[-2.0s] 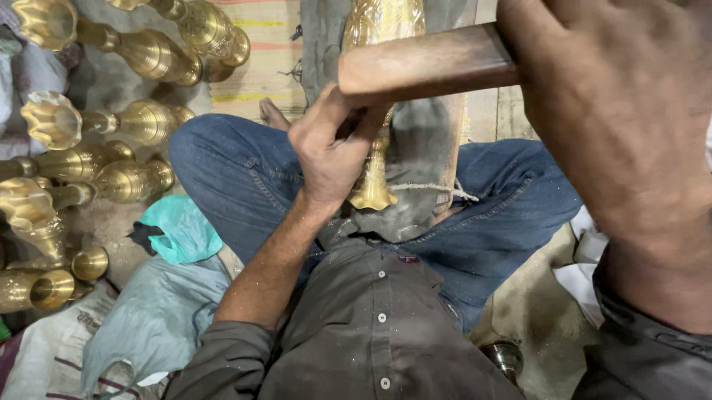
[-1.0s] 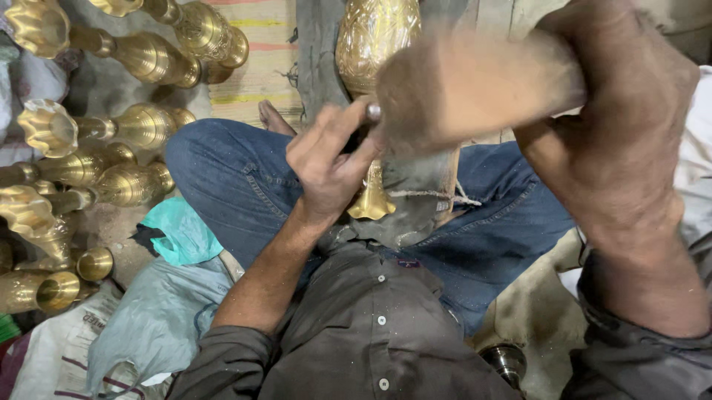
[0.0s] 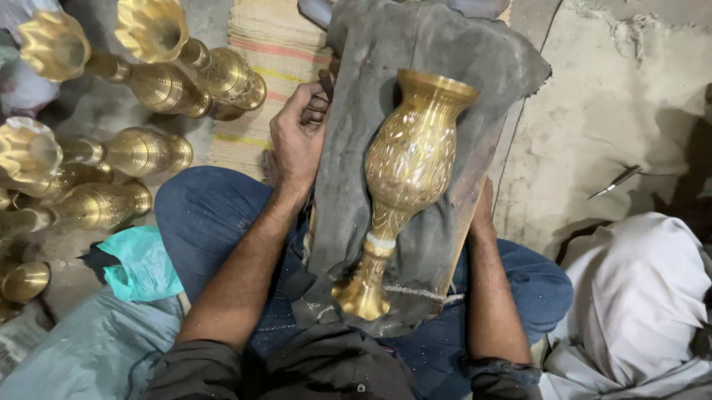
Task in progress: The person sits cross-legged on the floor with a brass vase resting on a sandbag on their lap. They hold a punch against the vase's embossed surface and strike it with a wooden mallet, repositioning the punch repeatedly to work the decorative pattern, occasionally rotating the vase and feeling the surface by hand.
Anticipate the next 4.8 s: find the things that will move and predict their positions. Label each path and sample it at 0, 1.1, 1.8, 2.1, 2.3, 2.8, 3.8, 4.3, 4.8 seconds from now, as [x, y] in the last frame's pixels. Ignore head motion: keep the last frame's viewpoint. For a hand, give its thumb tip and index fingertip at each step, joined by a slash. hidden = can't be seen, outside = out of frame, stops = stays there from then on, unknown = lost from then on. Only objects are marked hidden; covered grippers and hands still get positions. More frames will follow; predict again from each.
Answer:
wooden mallet: hidden [535, 153] [532, 150] [529, 149] [532, 149] [538, 151] [548, 153] [535, 149] [569, 149]
dark metal punch: [326, 84] [439, 143] [449, 148] stops
gray cloth-padded wooden work stand: [428, 206] [425, 236] stops
left hand: [346, 85]/[334, 60] [429, 173]/[442, 134] [434, 173]/[449, 135] [434, 172]/[450, 133] [435, 175]/[448, 137] stops
right hand: [448, 152]/[447, 153] [491, 180]/[526, 171] [521, 183]/[552, 172] [539, 183]/[569, 185] [543, 187]/[572, 186] [544, 183]/[582, 178] [545, 192]/[578, 180] [561, 188]/[581, 184] [555, 192]/[599, 170]

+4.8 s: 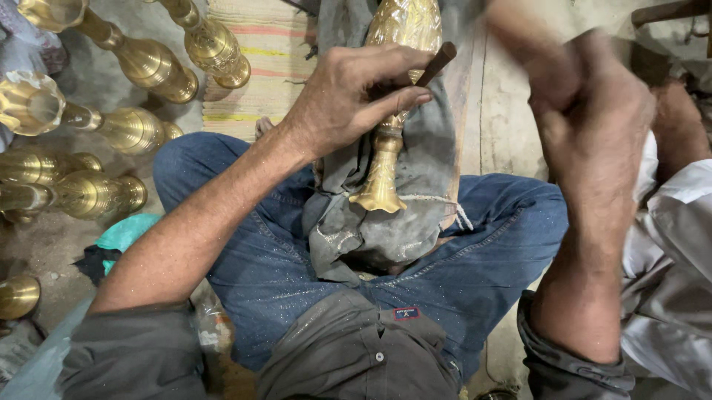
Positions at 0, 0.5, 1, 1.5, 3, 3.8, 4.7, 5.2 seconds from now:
wooden mallet: [536, 50] [567, 51] [505, 61] [515, 51] [518, 32] [514, 28] [499, 7] [477, 38]
dark metal punch: [433, 68] [432, 65] [427, 67] [427, 63] [420, 56] [414, 53] [309, 24] [415, 62]
engraved brass vase: [400, 47] [400, 47] [400, 47] [400, 47] [400, 47] [400, 47] [400, 74] [398, 47]
left hand: [425, 100]/[430, 61] [423, 97]/[429, 60] [418, 98]/[424, 59] [418, 96]/[424, 58] [415, 91]/[420, 48] [412, 92]/[415, 43] [346, 58]/[339, 29] [414, 98]/[406, 60]
right hand: [533, 96]/[566, 59] [546, 91]/[560, 77] [534, 91]/[562, 80] [555, 86]/[571, 42] [556, 74]/[579, 50] [560, 64]/[580, 53] [462, 60]/[510, 6] [432, 63]/outside

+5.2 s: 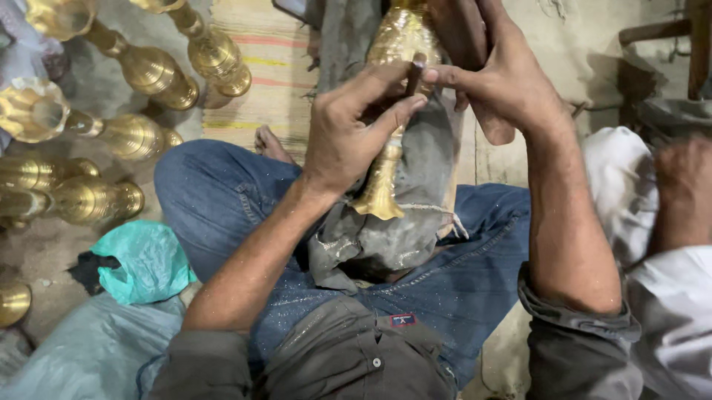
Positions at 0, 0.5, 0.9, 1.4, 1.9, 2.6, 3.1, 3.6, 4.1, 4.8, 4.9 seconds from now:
wooden mallet: [473, 53] [502, 38] [536, 39] [494, 51] [499, 43] [553, 53] [483, 53] [487, 50] [543, 49] [547, 46] [481, 52]
right hand: [430, 76]/outside [540, 80]/[555, 33] [542, 84]/[566, 63] [564, 85]/[574, 56] [545, 80]/[559, 65] [544, 85]/[554, 58] [543, 78]/[547, 60] [544, 81]/[562, 68] [543, 74]/[544, 68] [537, 78]/[537, 75] [543, 80]/[541, 69]

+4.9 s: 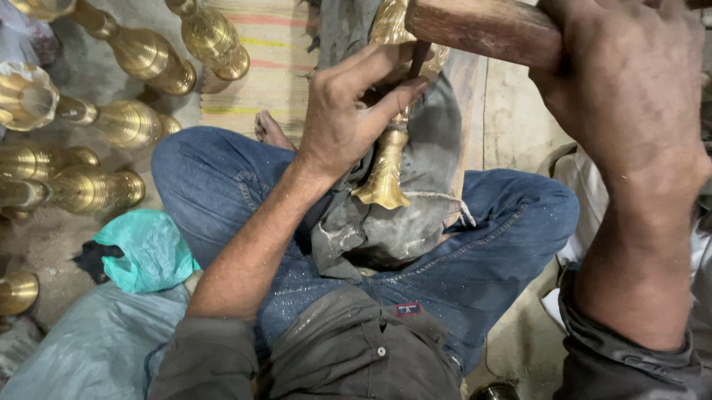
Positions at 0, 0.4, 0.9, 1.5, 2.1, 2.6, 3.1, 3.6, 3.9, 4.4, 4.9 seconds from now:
wooden mallet: [492, 28] [548, 27] [488, 25] [544, 28] [517, 42] [531, 39] [526, 40] [571, 43] [596, 47] [532, 46] [556, 53]
dark metal punch: [418, 60] [418, 52] [415, 60] [415, 55] [450, 48] [450, 51] [449, 47] [458, 40] [461, 39] [459, 44] [459, 47]
left hand: [419, 93]/[417, 58] [419, 92]/[415, 54] [419, 93]/[416, 53] [412, 93]/[408, 60] [439, 82]/[444, 39] [438, 83]/[447, 36] [444, 76]/[449, 31] [443, 75]/[450, 29] [446, 74]/[452, 30] [447, 74]/[454, 33] [446, 76]/[456, 37]
right hand: [559, 57]/[557, 45] [547, 49]/[569, 34] [563, 57]/[564, 43] [541, 58]/[558, 38] [514, 81]/[540, 56] [548, 62]/[585, 40] [550, 79]/[577, 51] [553, 82]/[576, 64] [544, 86]/[574, 51] [555, 86]/[568, 86] [543, 79]/[571, 62]

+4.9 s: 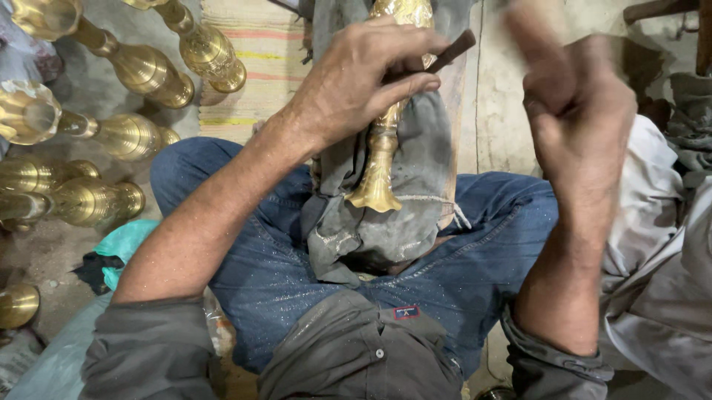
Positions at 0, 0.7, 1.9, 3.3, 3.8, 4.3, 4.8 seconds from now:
wooden mallet: [543, 58] [570, 64] [566, 69] [523, 81] [562, 68] [617, 65] [531, 84]
dark metal punch: [448, 54] [450, 61] [453, 61] [444, 74] [448, 77] [447, 81] [450, 84]
left hand: [437, 83]/[444, 46] [435, 96]/[446, 53] [440, 93]/[447, 52] [426, 105]/[440, 65] [424, 107]/[437, 66] [428, 110]/[440, 70] [431, 114]/[448, 72]
right hand: [531, 83]/[557, 66] [553, 95]/[572, 59] [534, 106]/[564, 81] [547, 114]/[567, 99] [563, 108]/[575, 99] [554, 114]/[571, 109] [562, 120]/[581, 112]

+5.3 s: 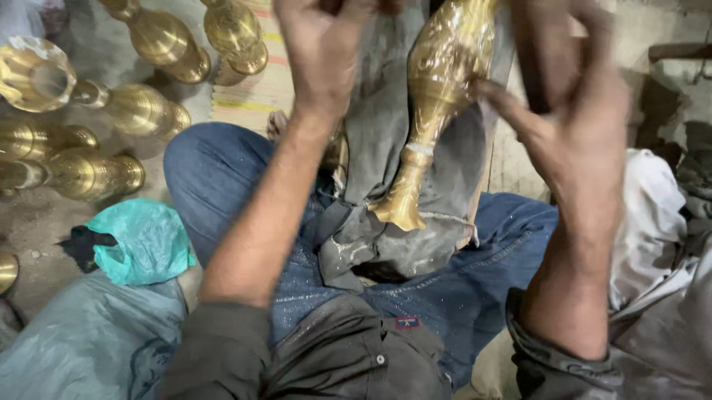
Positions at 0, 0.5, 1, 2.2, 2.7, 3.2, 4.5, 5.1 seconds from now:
wooden mallet: [540, 50] [518, 55] [542, 36] [536, 35] [605, 50] [552, 45] [562, 43] [519, 50]
dark metal punch: [439, 67] [392, 28] [428, 61] [442, 56] [441, 54] [437, 68] [438, 65] [435, 72]
left hand: [386, 0]/outside [413, 61]/[410, 35] [438, 91]/[442, 50] [444, 90]/[443, 49] [444, 92]/[443, 55] [440, 102]/[441, 65] [440, 100]/[434, 75] [438, 106]/[431, 69]
right hand: [494, 104]/[577, 23] [453, 102]/outside [509, 77]/[554, 16] [587, 69]/[614, 72] [588, 68]/[602, 60] [592, 81]/[615, 56] [590, 85]/[600, 73] [580, 90]/[603, 98]

